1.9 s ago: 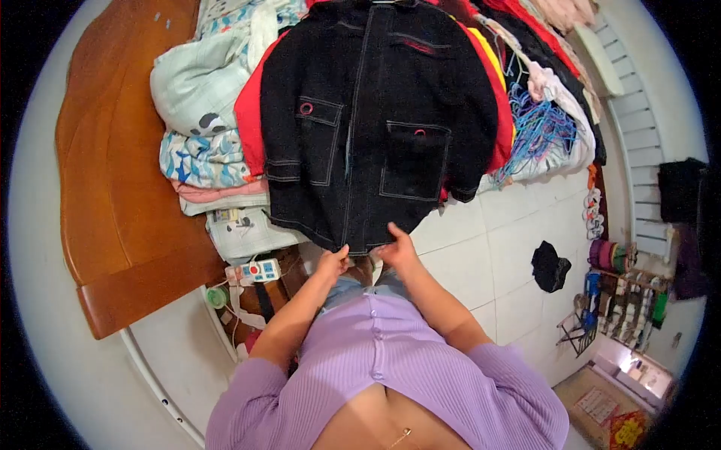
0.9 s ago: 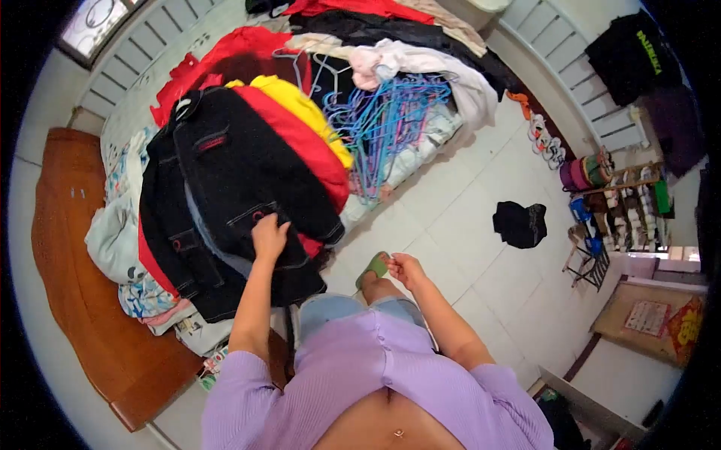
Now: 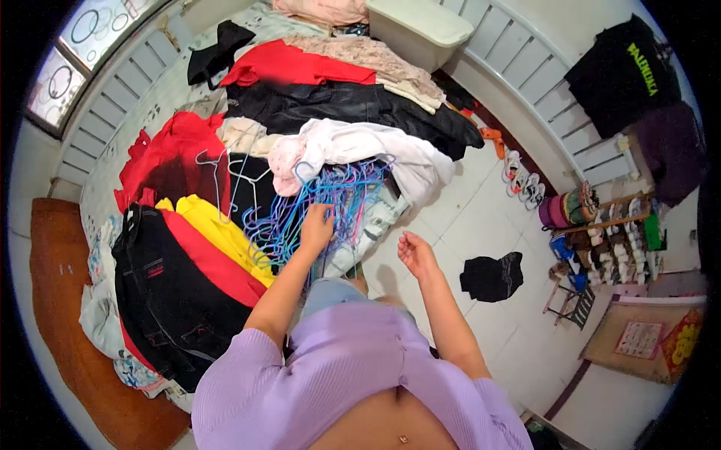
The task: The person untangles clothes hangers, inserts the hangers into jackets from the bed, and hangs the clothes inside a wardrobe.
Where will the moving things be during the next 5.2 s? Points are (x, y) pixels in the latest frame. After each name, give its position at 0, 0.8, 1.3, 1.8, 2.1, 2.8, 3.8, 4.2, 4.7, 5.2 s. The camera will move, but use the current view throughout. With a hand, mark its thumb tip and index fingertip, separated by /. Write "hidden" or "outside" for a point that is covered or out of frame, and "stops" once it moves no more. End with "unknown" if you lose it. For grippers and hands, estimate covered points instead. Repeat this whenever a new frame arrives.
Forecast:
black leather jacket: (355, 108) (326, 113) (306, 106) (337, 129) (370, 133) (459, 42) (351, 99) (353, 105) stops
bright blue hanger: hidden hidden hidden hidden hidden hidden hidden hidden (337, 146) (299, 179)
bunch of tangled colorful hangers: (321, 214) (321, 214) (321, 214) (321, 214) (321, 214) (321, 214) (321, 214) (321, 214) (303, 220) (311, 229)
left hand: (330, 215)/(330, 205) (350, 166)/(345, 164) (347, 130)/(350, 139) (354, 112)/(336, 118) (433, 120)/(423, 120) (339, 40)/(329, 22) (317, 157)/(305, 150) (334, 195)/(326, 191) (339, 179)/(340, 171) (324, 264)/(313, 263)
right hand: (410, 231)/(406, 231) (371, 101)/(387, 92) (354, 96)/(344, 95) (378, 86)/(373, 94) (375, 106)/(374, 107) outside (378, 96)/(375, 92) (389, 166)/(385, 160) (354, 166)/(354, 179) (352, 165)/(349, 165)

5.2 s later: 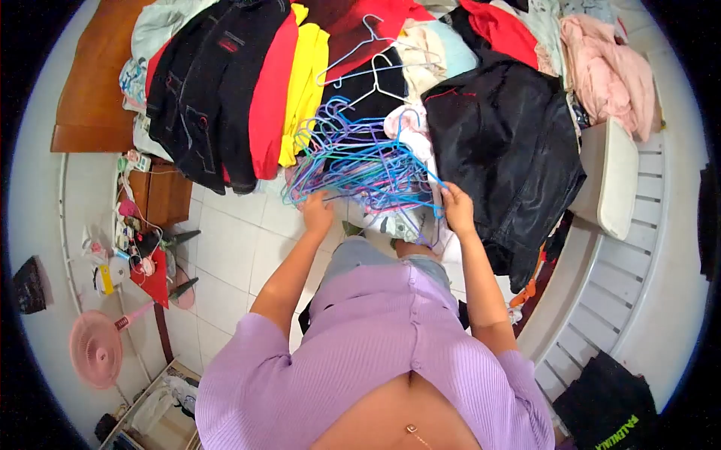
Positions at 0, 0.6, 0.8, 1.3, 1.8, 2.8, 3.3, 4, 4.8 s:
thick light blue hanger: hidden hidden hidden hidden hidden (352, 139) (364, 134) (346, 149) (344, 161)
green hanger: hidden hidden hidden hidden hidden (307, 202) (342, 177) (364, 185) (357, 196)
bright blue hanger: (394, 169) (373, 132) (388, 92) stops
bunch of tangled colorful hangers: (360, 169) (357, 172) (357, 171) (361, 167) (364, 166) (321, 155) (329, 158) (318, 159) (314, 169)
left hand: (332, 204)/(327, 192) (348, 201)/(338, 192) (344, 200)/(339, 193) (340, 153)/(342, 142) (336, 154)/(343, 147) (352, 215)/(365, 207) (285, 188)/(283, 186) (313, 221)/(319, 216) (333, 205)/(337, 202)
right hand: (443, 190)/(442, 185) (433, 190)/(444, 185) (432, 222)/(437, 223) (444, 211)/(438, 212) (462, 203)/(455, 203) (364, 141)/(367, 139) (407, 130)/(408, 127) (365, 139)/(373, 139) (343, 165)/(351, 159)

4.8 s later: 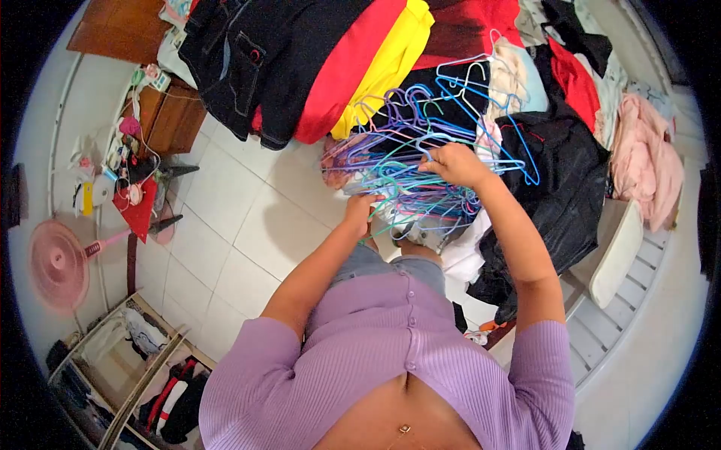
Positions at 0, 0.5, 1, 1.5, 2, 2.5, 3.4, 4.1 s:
thick light blue hanger: (422, 164) (455, 141) (439, 132) (519, 89) (588, 115) (572, 125) (583, 154) (561, 151)
green hanger: (406, 197) (417, 157) (403, 170) (448, 120) (520, 82) (522, 89) (522, 95) (560, 103)
bunch of tangled colorful hangers: (406, 169) (438, 169) (438, 169) (438, 169) (426, 161) (426, 163) (420, 162) (420, 162)
left hand: (378, 198)/(381, 194) (360, 161)/(361, 157) (393, 176)/(396, 163) (464, 106)/(470, 90) (479, 195)/(482, 167) (479, 185)/(484, 182) (502, 146)/(504, 154) (507, 154)/(499, 157)
right hand: (423, 170)/(428, 164) (467, 134)/(469, 132) (450, 128)/(450, 127) (555, 107)/(545, 105) (616, 139)/(602, 131) (593, 140)/(580, 133) (607, 175)/(596, 163) (586, 172)/(574, 170)

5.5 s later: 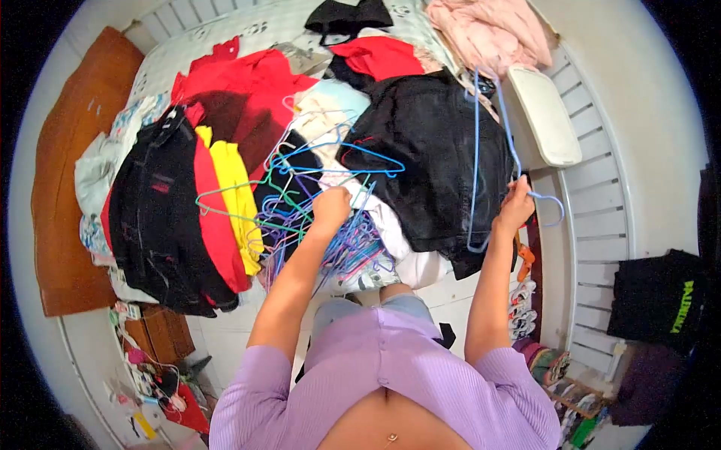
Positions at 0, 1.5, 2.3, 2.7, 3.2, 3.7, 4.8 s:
black leather jacket: (434, 163) (477, 121) (527, 146) (543, 151) (559, 148) (579, 161) (621, 225)
thick light blue hanger: (498, 169) (492, 156) (530, 166) (538, 171) (555, 126) (565, 140) hidden
left hand: (350, 196)/(345, 199) (412, 76)/(409, 71) (479, 196)/(481, 190) (488, 159)/(485, 146) (523, 114)/(514, 106) (541, 112)/(531, 98) (686, 191)/(682, 158)
right hand: (525, 177)/(511, 186) (511, 165)/(505, 166) (517, 160)/(518, 166) (520, 167)/(526, 171) (503, 160)/(529, 155) (577, 143)/(579, 137) unknown

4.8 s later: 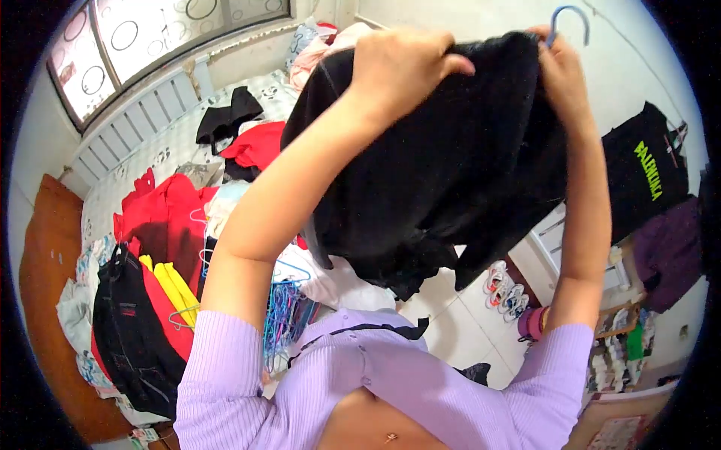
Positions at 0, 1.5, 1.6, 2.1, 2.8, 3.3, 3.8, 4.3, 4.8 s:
black leather jacket: (434, 163) (543, 270) (511, 302) (527, 366) outside outside hidden hidden hidden
thick light blue hanger: (558, 25) (676, 154) (660, 170) (665, 276) (627, 427) outside hidden hidden hidden
left hand: (467, 70)/(440, 49) (421, 378)/(413, 368) (428, 389)/(418, 380) (413, 413)/(409, 408) outside/(372, 446) outside outside unknown
right hand: (534, 38)/(522, 35) (663, 148)/(654, 152) (654, 159)/(640, 154) (684, 260)/(676, 281) unknown

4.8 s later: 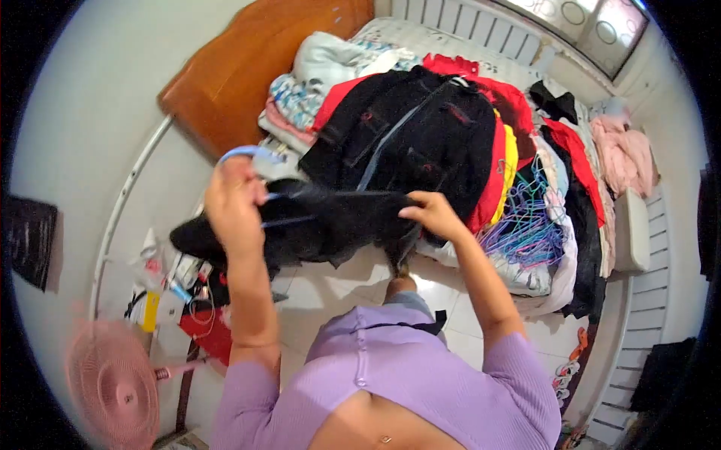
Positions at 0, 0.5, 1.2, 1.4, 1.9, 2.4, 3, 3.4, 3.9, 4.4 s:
black denim jacket with red lettering: (406, 141) (406, 141) (408, 133) (411, 137) (402, 129) (386, 140) (386, 220) (444, 312) (417, 438) outside
black leather jacket: (310, 225) (391, 87) (417, 54) (409, 27) hidden hidden hidden outside outside outside
red jacket: (492, 174) (492, 174) (492, 174) (492, 174) (492, 174) (419, 82) (429, 110) (374, 351) outside outside
thick light blue hanger: (248, 157) (343, 70) (412, 51) (428, 40) (429, 49) (404, 69) (492, 255) (522, 395) outside outside
left hand: (231, 160)/(250, 172) (336, 55)/(336, 72) (410, 44)/(407, 55) (427, 32)/(420, 40) (426, 45)/(414, 47) (399, 54)/(383, 74) (495, 232)/(451, 221) (522, 397)/(463, 407) outside outside
right hand: (403, 212)/(403, 204) (457, 81)/(455, 83) (455, 78)/(462, 76) (448, 74)/(450, 70) (450, 68)/(450, 69) (438, 58)/(442, 63) (449, 71)/(453, 81) (468, 373)/(458, 371) (452, 445)/outside outside

